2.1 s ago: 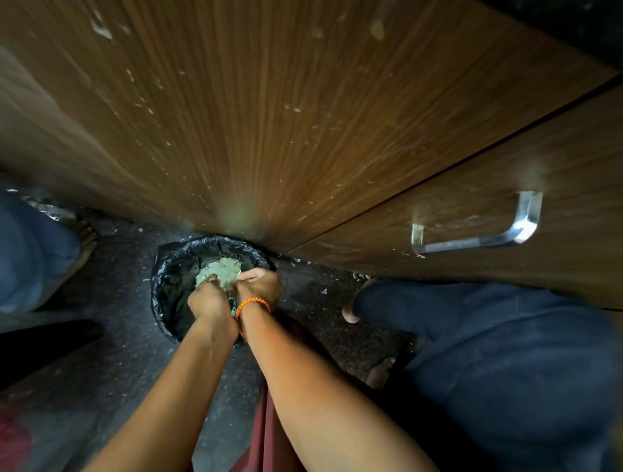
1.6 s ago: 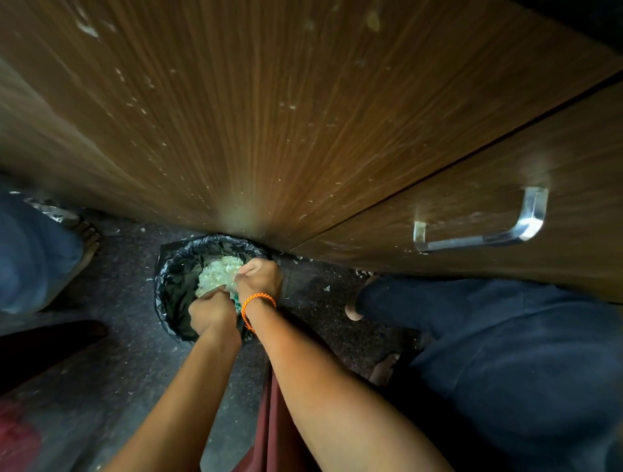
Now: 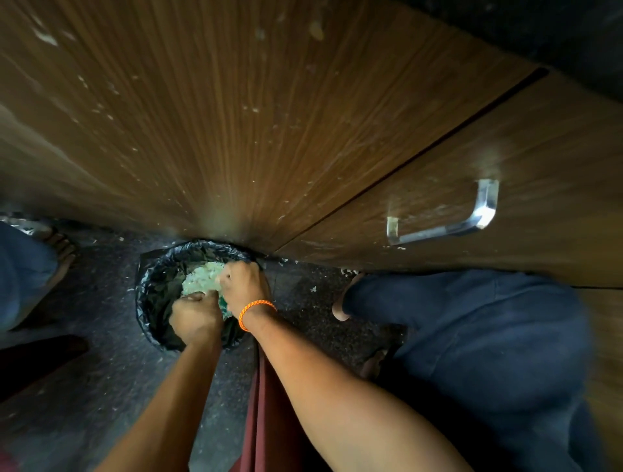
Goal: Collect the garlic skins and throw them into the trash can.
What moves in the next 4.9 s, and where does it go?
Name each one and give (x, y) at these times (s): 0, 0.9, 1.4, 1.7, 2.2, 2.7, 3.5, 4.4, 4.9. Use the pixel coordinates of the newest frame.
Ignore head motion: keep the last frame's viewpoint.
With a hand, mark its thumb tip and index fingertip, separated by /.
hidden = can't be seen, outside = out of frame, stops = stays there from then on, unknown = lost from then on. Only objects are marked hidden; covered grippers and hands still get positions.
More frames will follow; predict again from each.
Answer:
left hand: (212, 295)/(215, 305) (239, 285)/(250, 280) (389, 282)/(402, 285) outside unknown
right hand: (226, 282)/(226, 292) (264, 272)/(244, 278) (388, 269)/(384, 275) outside unknown

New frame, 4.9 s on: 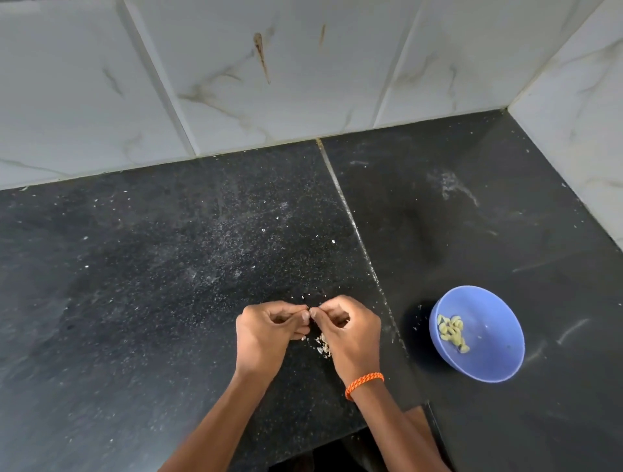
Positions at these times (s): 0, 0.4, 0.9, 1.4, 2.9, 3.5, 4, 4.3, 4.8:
small pile of white garlic skins: (321, 342) (310, 333) (312, 334) (311, 332) (323, 341) (321, 336) (301, 332) (320, 335) (325, 336)
left hand: (304, 314)/(305, 311) (300, 307)/(318, 302) (306, 315)/(307, 311) (294, 322)/(308, 298) (314, 317)/(312, 308) (303, 314)/(300, 319) (284, 317)/(293, 299) (267, 325)/(285, 298) (292, 343)/(312, 306)
right hand: (317, 308)/(320, 317) (323, 316)/(311, 289) (320, 306)/(314, 305) (313, 323)/(316, 303) (339, 322)/(328, 301) (337, 324)/(323, 311) (326, 336)/(296, 318) (349, 312)/(326, 283) (349, 350)/(342, 325)

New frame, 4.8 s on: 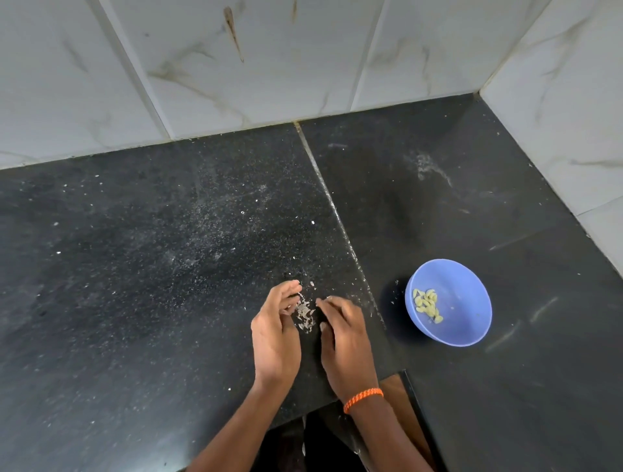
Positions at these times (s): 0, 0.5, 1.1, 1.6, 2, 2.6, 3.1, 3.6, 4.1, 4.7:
small pile of white garlic skins: (306, 312) (295, 307) (297, 310) (290, 310) (274, 311) (272, 318) (304, 322) (298, 315) (290, 316) (299, 312)
left hand: (273, 320)/(292, 283) (253, 318)/(274, 291) (273, 291)/(284, 288) (264, 301)/(284, 284) (245, 328)/(271, 301) (254, 327)/(261, 300) (265, 318)/(256, 280) (280, 317)/(297, 293) (264, 299)/(272, 292) (252, 315)/(262, 297)
right hand: (329, 324)/(322, 301) (329, 315)/(320, 304) (312, 309)/(312, 310) (310, 341)/(296, 310) (300, 326)/(272, 307) (284, 332)/(271, 322) (284, 307)/(276, 304) (310, 292)/(297, 289) (296, 317)/(290, 313) (311, 330)/(312, 309)

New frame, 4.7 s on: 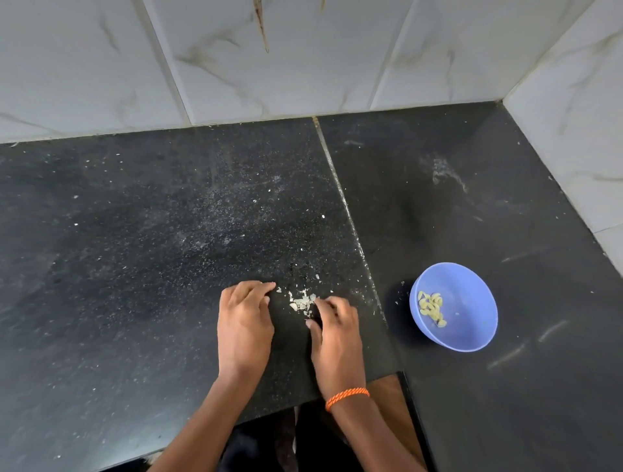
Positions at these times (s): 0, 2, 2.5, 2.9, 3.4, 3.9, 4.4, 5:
small pile of white garlic skins: (303, 303) (142, 402) outside outside (145, 465) (146, 455) (144, 454) hidden
left hand: (256, 301)/(267, 285) (113, 412)/(142, 396) unknown
right hand: (313, 321)/(315, 301) (154, 403)/(148, 406) outside outside (151, 451)/(141, 460) (151, 439)/(145, 451) (146, 441)/(144, 449) (143, 454)/(131, 457)

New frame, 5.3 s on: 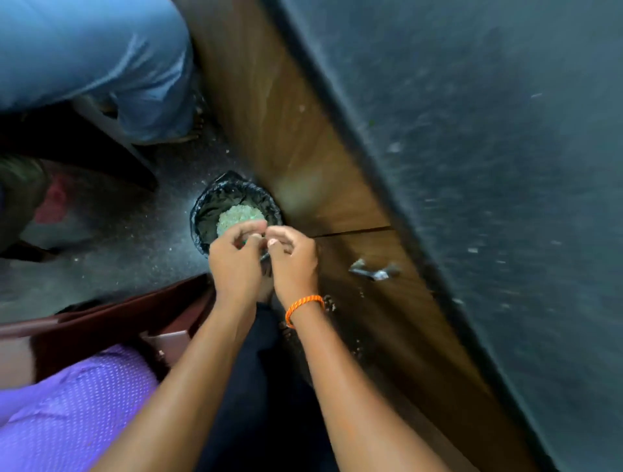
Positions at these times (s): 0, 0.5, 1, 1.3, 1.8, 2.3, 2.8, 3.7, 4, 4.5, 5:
pinch of tiny garlic skin flakes: outside outside outside outside outside outside outside outside outside outside (438, 337)
left hand: (258, 243)/(266, 228) (435, 302)/(500, 305) outside outside outside outside outside outside outside outside (483, 360)/(508, 377)
right hand: (275, 243)/(265, 233) (487, 320)/(472, 303) outside outside outside outside outside outside outside outside (462, 366)/(464, 374)

